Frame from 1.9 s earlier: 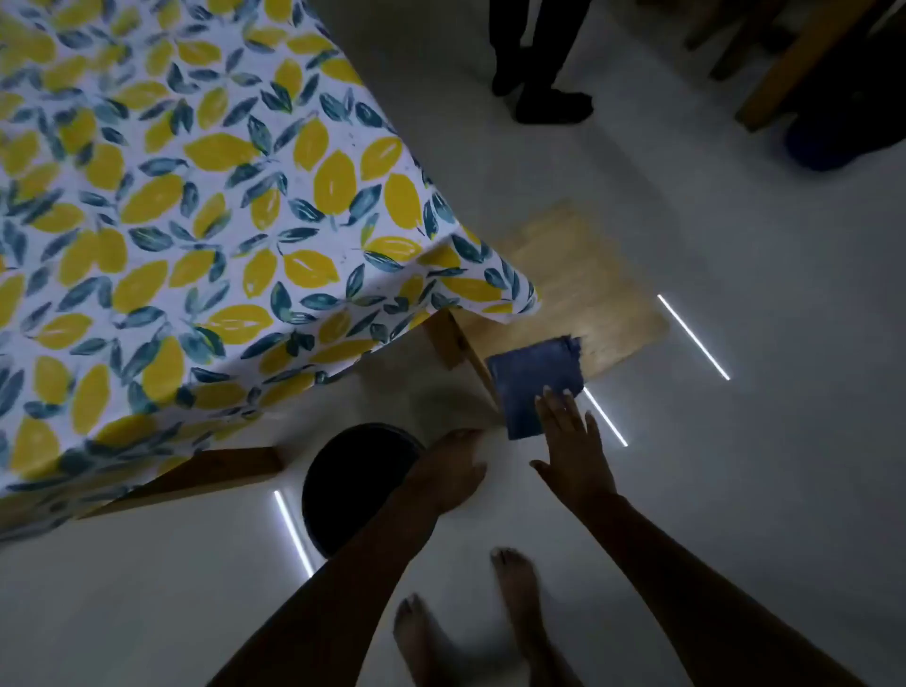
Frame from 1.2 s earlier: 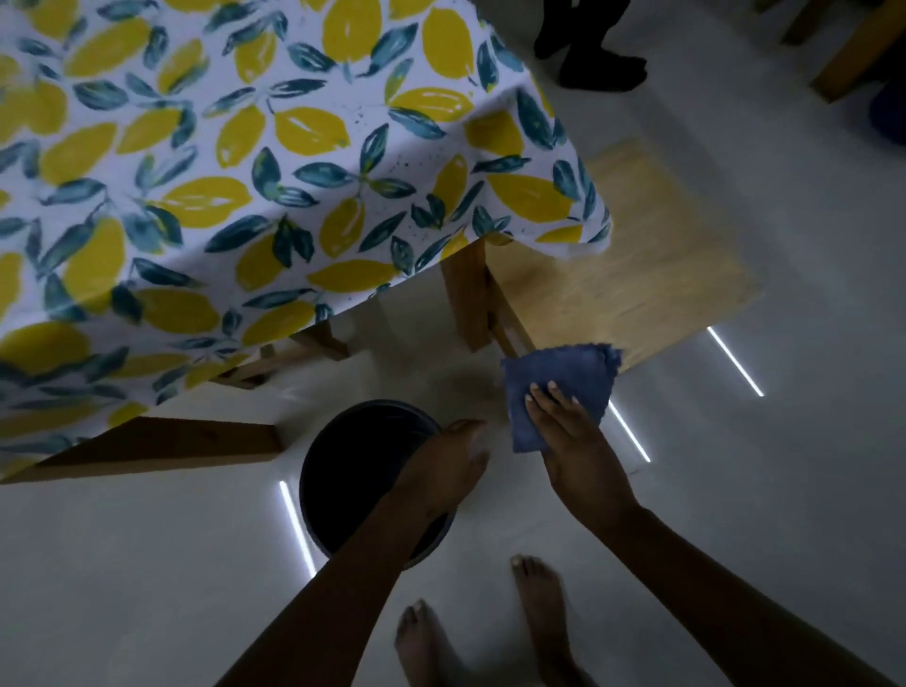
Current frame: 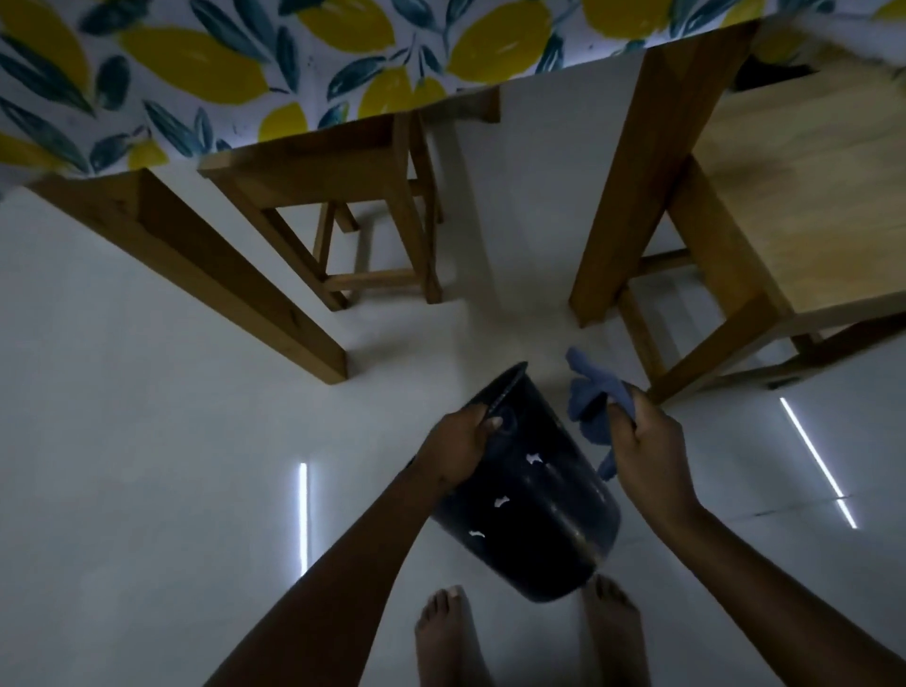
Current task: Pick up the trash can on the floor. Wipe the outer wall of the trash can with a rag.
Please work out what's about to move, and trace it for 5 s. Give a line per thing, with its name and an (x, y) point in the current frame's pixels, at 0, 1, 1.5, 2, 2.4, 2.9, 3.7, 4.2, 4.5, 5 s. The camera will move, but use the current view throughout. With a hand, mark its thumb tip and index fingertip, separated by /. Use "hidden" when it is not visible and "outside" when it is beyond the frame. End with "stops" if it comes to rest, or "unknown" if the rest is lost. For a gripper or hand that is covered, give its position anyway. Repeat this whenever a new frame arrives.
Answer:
blue rag: (597, 404) (544, 486) (527, 492) (551, 459) (541, 456) (547, 480) (548, 471) (551, 457) (546, 451) (549, 486)
black plastic trash can: (521, 489) (503, 486) (503, 485) (504, 468) (498, 474) (508, 473) stops
left hand: (497, 414)/(493, 421) (485, 413)/(482, 432) (484, 414)/(482, 431) (479, 420)/(471, 429) (491, 401)/(484, 417) (492, 398)/(488, 414) (487, 401)/(479, 418) (495, 395)/(487, 412) (496, 395)/(489, 410) (492, 397)/(482, 416)
right hand: (613, 405)/(601, 403) (530, 500)/(531, 458) (515, 494)/(501, 456) (541, 448)/(541, 413) (535, 450)/(536, 412) (527, 494)/(516, 456) (532, 481)/(530, 440) (543, 454)/(543, 417) (535, 454)/(529, 416) (534, 507)/(520, 468)

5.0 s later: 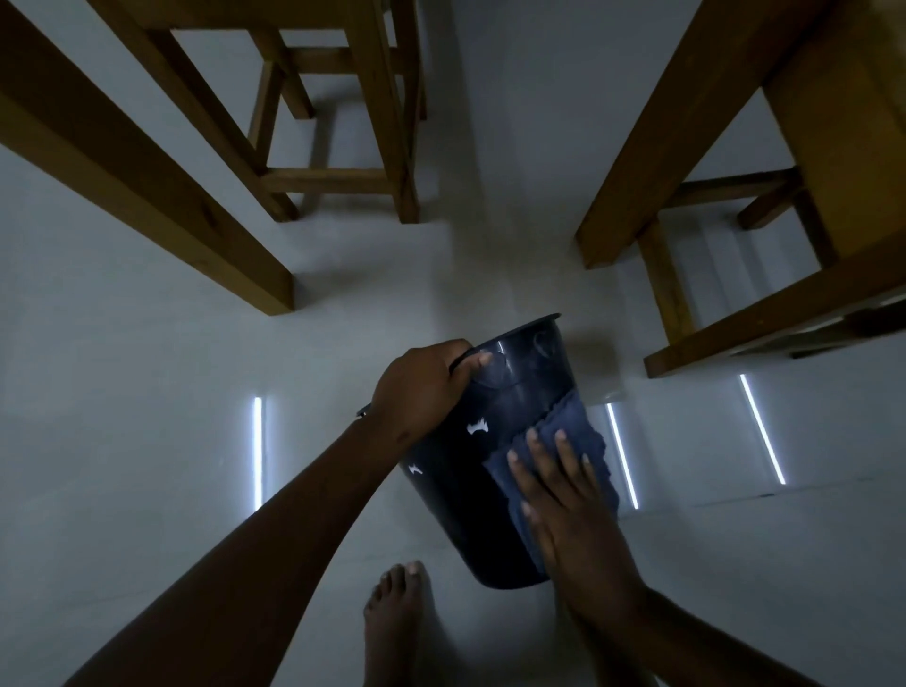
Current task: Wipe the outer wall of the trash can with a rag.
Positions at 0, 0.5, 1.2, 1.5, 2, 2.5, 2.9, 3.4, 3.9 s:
blue rag: (552, 470) (538, 431) (542, 426) (536, 428) (554, 419) (537, 436) (540, 455) (526, 419) (568, 420)
black plastic trash can: (503, 453) (511, 455) (510, 453) (507, 454) (517, 448) (485, 463) (488, 461) (493, 465) (511, 450)
left hand: (485, 348)/(468, 371) (485, 359)/(468, 387) (488, 350)/(475, 376) (484, 354)/(470, 382) (484, 366)/(481, 368) (485, 342)/(464, 374) (484, 340)/(466, 374) (497, 342)/(480, 371) (483, 375)/(475, 381)
right hand: (530, 496)/(514, 444) (512, 448)/(511, 395) (515, 442)/(506, 390) (509, 449)/(496, 401) (534, 424)/(544, 370) (531, 433)/(542, 380) (518, 472)/(525, 414) (518, 424)/(514, 376) (569, 414)/(576, 364)

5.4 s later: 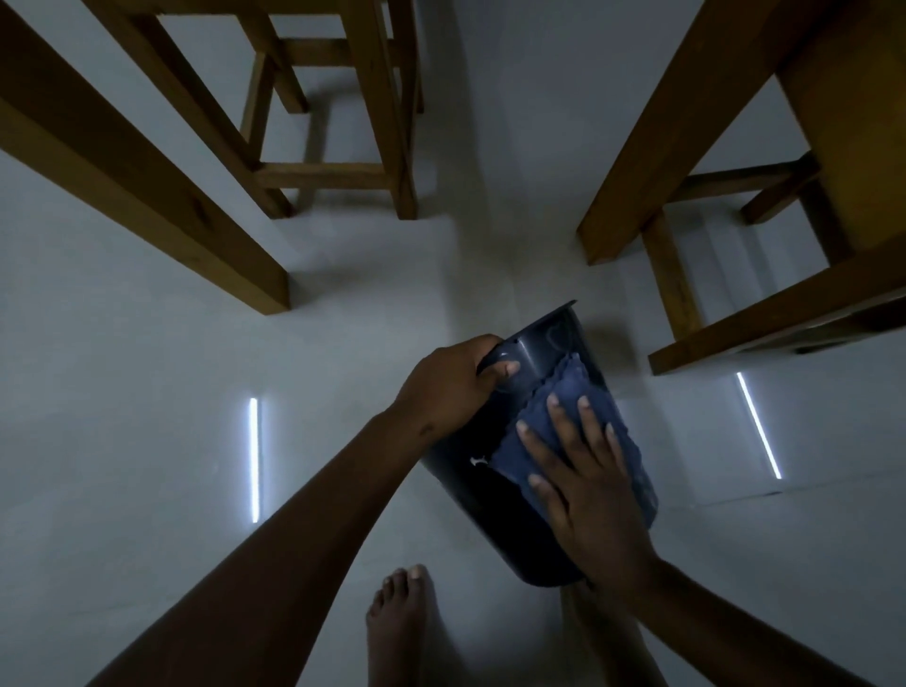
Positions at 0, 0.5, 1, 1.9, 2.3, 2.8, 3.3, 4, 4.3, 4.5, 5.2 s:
blue rag: (563, 436) (565, 396) (583, 410) (589, 429) (587, 429) (571, 402) (549, 406) (559, 422) (557, 428) (582, 438) (586, 399)
black plastic trash can: (535, 448) (546, 432) (542, 444) (556, 444) (557, 445) (541, 446) (514, 473) (529, 459) (531, 456) (530, 457) (549, 441)
left hand: (515, 358)/(512, 357) (502, 344)/(501, 357) (509, 342)/(515, 349) (511, 350)/(494, 375) (517, 350)/(496, 378) (519, 335)/(501, 364) (505, 348)/(492, 371) (515, 345)/(514, 349) (510, 340)/(511, 346) (513, 340)/(512, 346) (514, 347)/(511, 362)
right hand: (534, 469)/(526, 417) (541, 420)/(538, 366) (578, 405)/(586, 353) (564, 449)/(565, 395) (558, 450)/(556, 394) (556, 399)/(560, 350) (551, 394)/(553, 346) (539, 437)/(541, 381) (531, 454)/(526, 398) (560, 444)/(562, 391) (584, 385)/(587, 339)

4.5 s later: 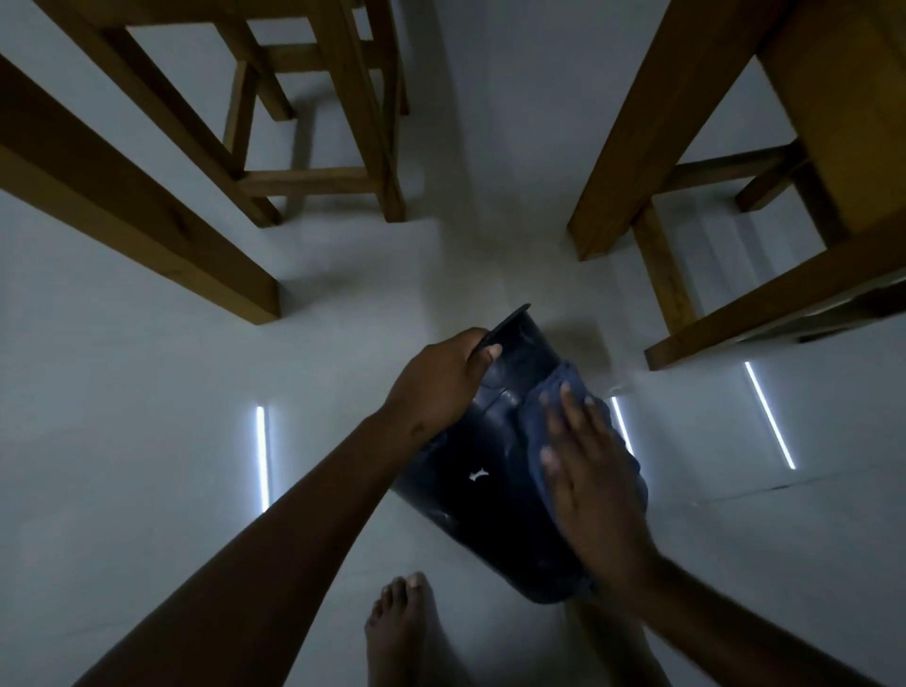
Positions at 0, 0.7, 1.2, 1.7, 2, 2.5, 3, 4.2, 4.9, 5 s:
blue rag: (569, 439) (572, 399) (567, 436) (570, 432) (574, 435) (564, 397) (570, 416) (544, 427) (565, 418) (547, 417)
black plastic trash can: (517, 460) (533, 443) (523, 455) (532, 446) (533, 442) (530, 446) (522, 444) (516, 442) (522, 433) (522, 436)
left hand: (495, 341)/(496, 347) (496, 348)/(493, 363) (503, 349)/(489, 371) (496, 348)/(491, 355) (495, 343)/(489, 353) (499, 341)/(493, 353) (477, 366)/(470, 378) (494, 338)/(484, 350) (475, 346)/(483, 345) (475, 347)/(482, 346)
right hand: (547, 446)/(548, 391) (568, 385)/(571, 337) (549, 440)/(554, 385) (547, 441)/(549, 385) (552, 443)/(554, 386) (556, 396)/(560, 345) (565, 413)/(571, 359) (516, 457)/(511, 402) (539, 439)/(538, 383) (522, 448)/(513, 395)

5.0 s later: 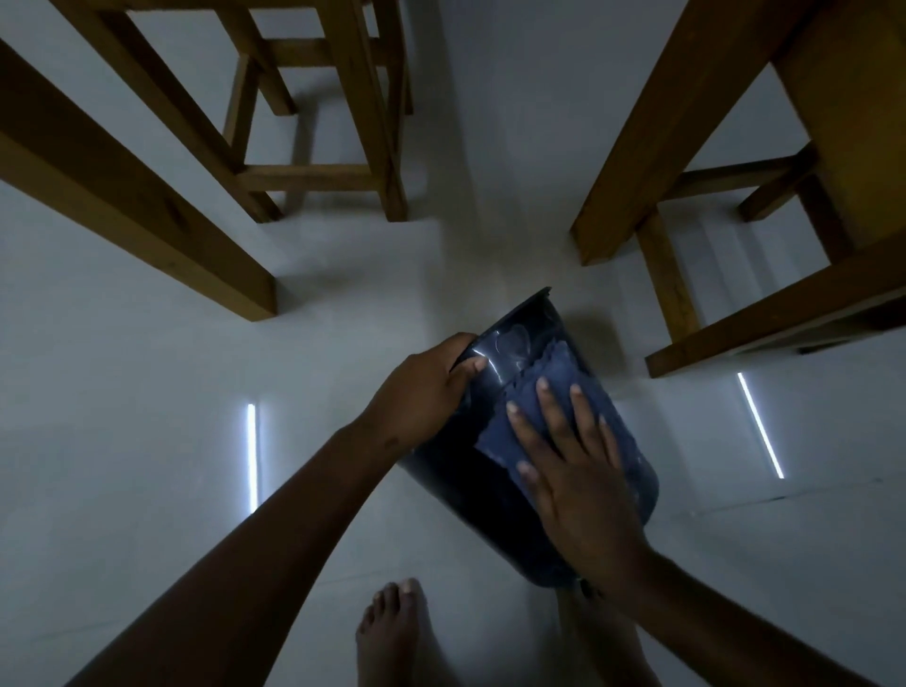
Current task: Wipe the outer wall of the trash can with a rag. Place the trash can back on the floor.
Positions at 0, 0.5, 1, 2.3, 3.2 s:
blue rag: (552, 422) (571, 391) (569, 385) (646, 427) outside
black plastic trash can: (529, 442) (533, 429) (536, 426) (475, 336) (597, 433)
left hand: (479, 348)/(486, 347) (489, 345)/(492, 349) (482, 343)/(482, 356) (468, 484)/(503, 462) outside
right hand: (525, 453)/(517, 399) (547, 400)/(546, 347) (552, 382)/(558, 330) (662, 401)/(644, 378) outside

